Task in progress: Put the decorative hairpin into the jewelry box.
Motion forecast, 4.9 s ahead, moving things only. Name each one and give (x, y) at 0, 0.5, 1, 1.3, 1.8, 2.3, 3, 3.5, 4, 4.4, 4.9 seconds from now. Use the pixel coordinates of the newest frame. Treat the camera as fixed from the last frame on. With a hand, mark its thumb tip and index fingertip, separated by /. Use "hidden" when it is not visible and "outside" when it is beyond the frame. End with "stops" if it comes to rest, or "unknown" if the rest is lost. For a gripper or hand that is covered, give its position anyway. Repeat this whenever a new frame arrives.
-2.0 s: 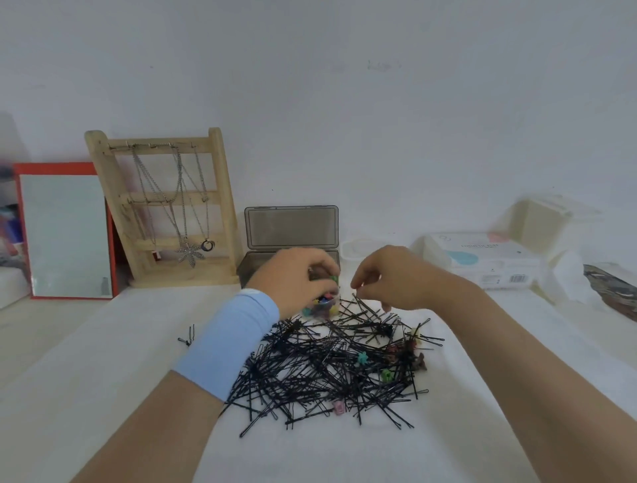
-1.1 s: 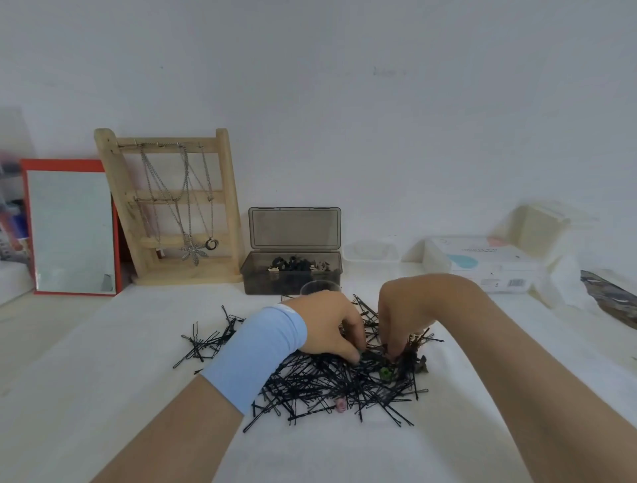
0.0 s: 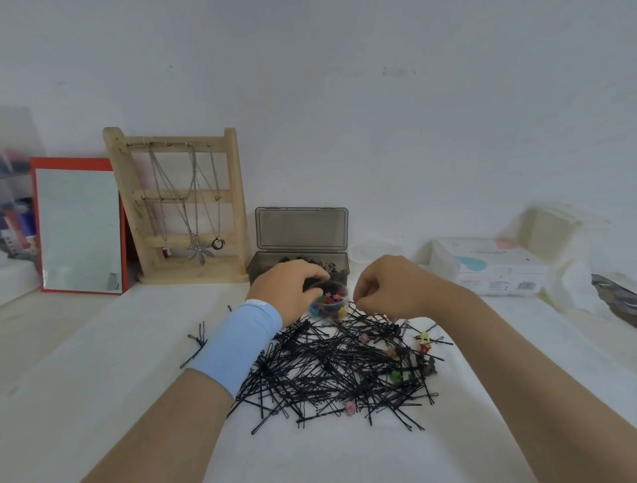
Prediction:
green flower hair clip: (396, 376) (396, 376) (396, 376) (396, 376) (396, 376) (375, 344) hidden hidden hidden hidden hidden
cream decorative hair clip: (424, 339) (424, 339) (424, 339) (424, 339) (424, 339) (422, 340) (412, 338) (412, 338) (410, 324) (391, 301) (361, 287)
peach small hair clip: (391, 353) (392, 353) (369, 304) hidden hidden hidden hidden hidden hidden hidden hidden
left hand: (323, 287)/(331, 279) (367, 322)/(378, 322) (353, 295)/(356, 297) (320, 284)/(325, 278) (398, 359)/(409, 355) (372, 341)/(381, 340) (317, 280)/(326, 270) (343, 289)/(351, 284) (395, 326)/(399, 321) (378, 289)/(379, 291) (357, 280)/(353, 278)
right hand: (362, 301)/(355, 306) (391, 355)/(382, 347) (377, 313)/(374, 315) (344, 282)/(337, 269) (407, 356)/(406, 347) (424, 340)/(404, 335) (353, 294)/(354, 291) (395, 315)/(389, 311) (410, 310)/(393, 312) (379, 288)/(388, 307) (359, 281)/(362, 295)

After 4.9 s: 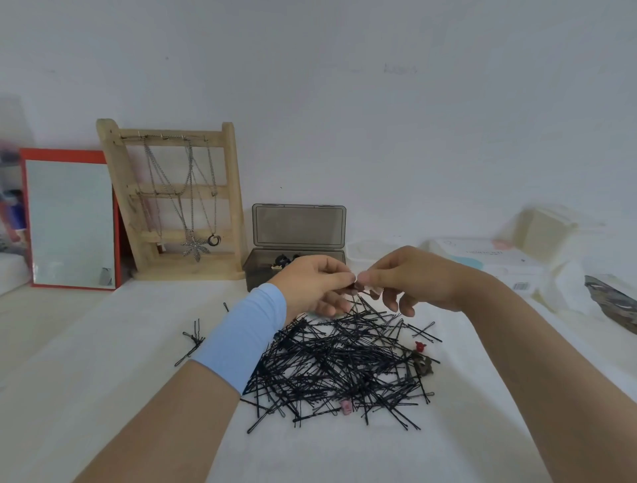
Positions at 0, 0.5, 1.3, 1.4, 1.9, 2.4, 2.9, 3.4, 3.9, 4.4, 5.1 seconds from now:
brown decorative hair clip: (423, 365) (423, 365) (423, 365) (423, 365) (422, 360) (406, 345) (375, 307) (347, 294) hidden hidden hidden
left hand: (354, 279)/(351, 277) (333, 266)/(338, 261) (322, 256)/(327, 252) (345, 278)/(351, 277) (431, 376)/(441, 362) (412, 355)/(422, 350) (368, 297)/(368, 301) (352, 300)/(354, 294) (313, 254)/(317, 245) (304, 270)/(311, 265) (358, 404)/(363, 396)
right hand: (356, 280)/(359, 294) (364, 311)/(357, 307) (351, 268)/(342, 267) (369, 290)/(359, 291) (435, 348)/(424, 353) (418, 342)/(411, 341) (400, 325)/(378, 322) (401, 347)/(391, 342) (369, 309)/(367, 315) (326, 289)/(319, 277) (363, 341)/(357, 342)

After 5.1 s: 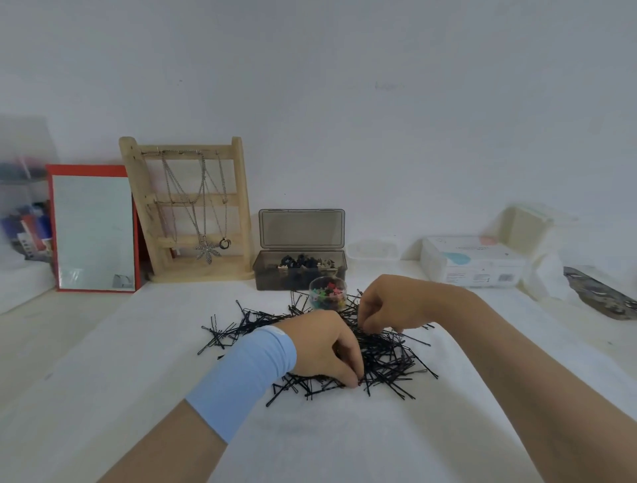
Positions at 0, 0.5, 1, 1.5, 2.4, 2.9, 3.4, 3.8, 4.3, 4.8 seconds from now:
small round clear container: (327, 294) (327, 294) (327, 293) (293, 279) (204, 290) stops
pink flower hair clip: (359, 381) (334, 264) hidden hidden hidden hidden hidden hidden hidden hidden
pile of black bobby pins: (363, 357) (363, 357) (363, 357) (363, 357) (363, 357) (322, 349) (331, 348) (330, 349) (336, 353) (342, 358)
left hand: (361, 380)/(365, 373) (336, 249)/(330, 252) (326, 285)/(314, 273) (300, 287)/(286, 261) (237, 311)/(214, 292) (280, 308)/(305, 308) (320, 293)/(325, 311) (322, 305)/(331, 297) (339, 317)/(340, 296) (382, 327)/(378, 304)
right hand: (364, 327)/(359, 328) (339, 269)/(336, 264) (360, 258)/(349, 257) (315, 275)/(307, 277) (307, 291)/(312, 292) (331, 304)/(311, 315) (371, 301)/(347, 307) (353, 292)/(367, 304) (366, 309)/(372, 310) (419, 318)/(397, 325)

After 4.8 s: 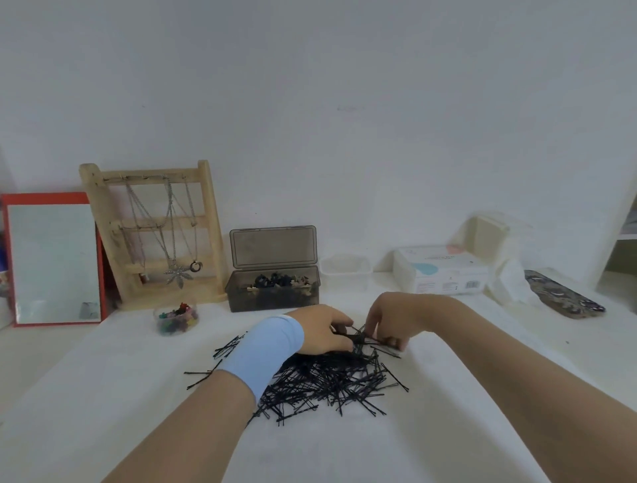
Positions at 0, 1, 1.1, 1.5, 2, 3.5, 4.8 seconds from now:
left hand: (354, 342)/(351, 319) (289, 361)/(268, 326) (295, 365)/(283, 323) (315, 333)/(304, 315) (310, 283)/(303, 267) (237, 270)/(244, 255) (336, 274)/(339, 264)
right hand: (390, 331)/(370, 339) (333, 335)/(308, 335) (338, 331)/(309, 340) (352, 312)/(323, 321) (336, 267)/(343, 261) (256, 281)/(254, 271) (357, 273)/(354, 274)

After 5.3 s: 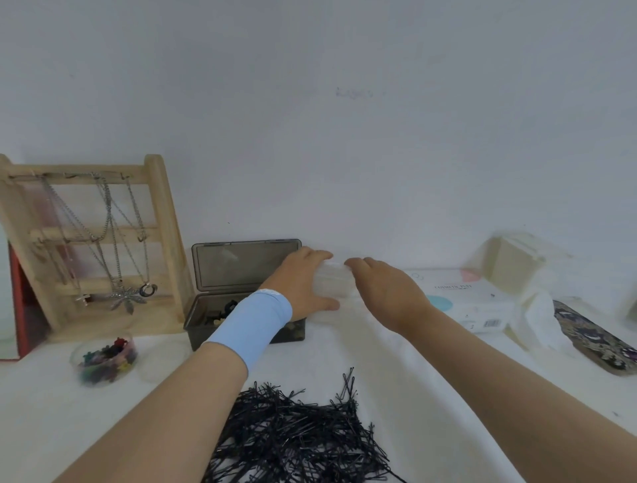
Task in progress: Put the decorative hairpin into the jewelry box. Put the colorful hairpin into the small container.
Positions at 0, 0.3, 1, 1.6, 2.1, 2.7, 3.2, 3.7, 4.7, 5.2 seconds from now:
pile of black bobby pins: (297, 438) (297, 438) (297, 438) (284, 444) (280, 454) (271, 459) (267, 466) stops
bundle of black bobby pins: hidden hidden hidden hidden hidden (307, 405) (321, 395) (326, 360) (321, 339) (326, 326)
clear plastic box with hinged lid: (336, 282) (346, 287) (345, 294) (308, 358) stops
left hand: (340, 298)/(332, 253) (329, 295)/(326, 281) (337, 316)/(339, 293) (330, 432)/(318, 360) (311, 451)/(309, 367) (302, 422)/(304, 387) (282, 413)/(290, 385) (301, 375)/(292, 373) (288, 307)/(305, 286) (266, 294)/(274, 302)
right hand: (362, 279)/(349, 263) (380, 275)/(364, 265) (374, 318)/(338, 289) (338, 423)/(353, 393) (316, 456)/(337, 404) (308, 422)/(321, 402) (314, 409)/(321, 401) (319, 356)/(314, 363) (301, 325)/(290, 334) (311, 308)/(289, 315)

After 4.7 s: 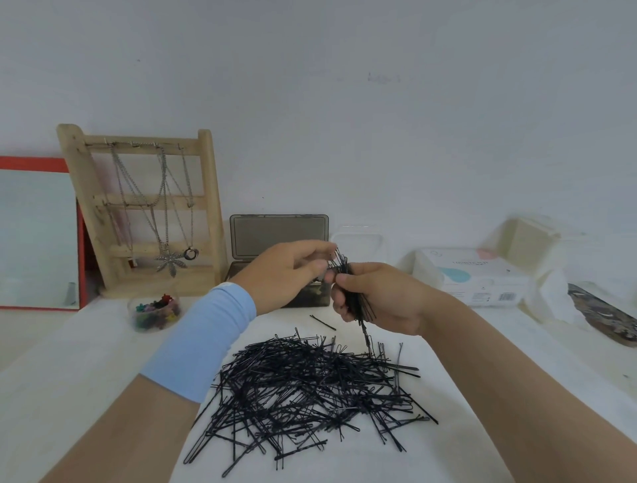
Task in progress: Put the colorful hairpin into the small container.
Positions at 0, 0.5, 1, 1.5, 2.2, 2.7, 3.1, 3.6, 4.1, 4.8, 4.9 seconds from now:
bundle of black bobby pins: (351, 292) (358, 282) (356, 271) (348, 296) (384, 247) (373, 255) (359, 278) (388, 278) (376, 299) (366, 323) (366, 323)
clear plastic box with hinged lid: (358, 249) (358, 249) (358, 249) (358, 249) (358, 249) (358, 249) (358, 249) (369, 268) (371, 283) (364, 298) (364, 298)
left hand: (323, 262)/(338, 245) (303, 252)/(310, 258) (332, 277)/(333, 293) (333, 255)/(352, 242) (326, 248)/(355, 281) (323, 244)/(350, 282) (335, 239)/(347, 226) (343, 287)/(350, 282) (356, 304)/(357, 309) (321, 292)/(329, 298) (320, 311)/(327, 304)
right hand: (333, 280)/(324, 285) (342, 266)/(322, 272) (340, 258)/(323, 260) (323, 280)/(320, 285) (371, 253)/(374, 238) (360, 253)/(359, 249) (344, 278)/(336, 274) (399, 286)/(380, 286) (383, 300)/(372, 306) (360, 293)/(351, 301) (359, 326)/(365, 332)

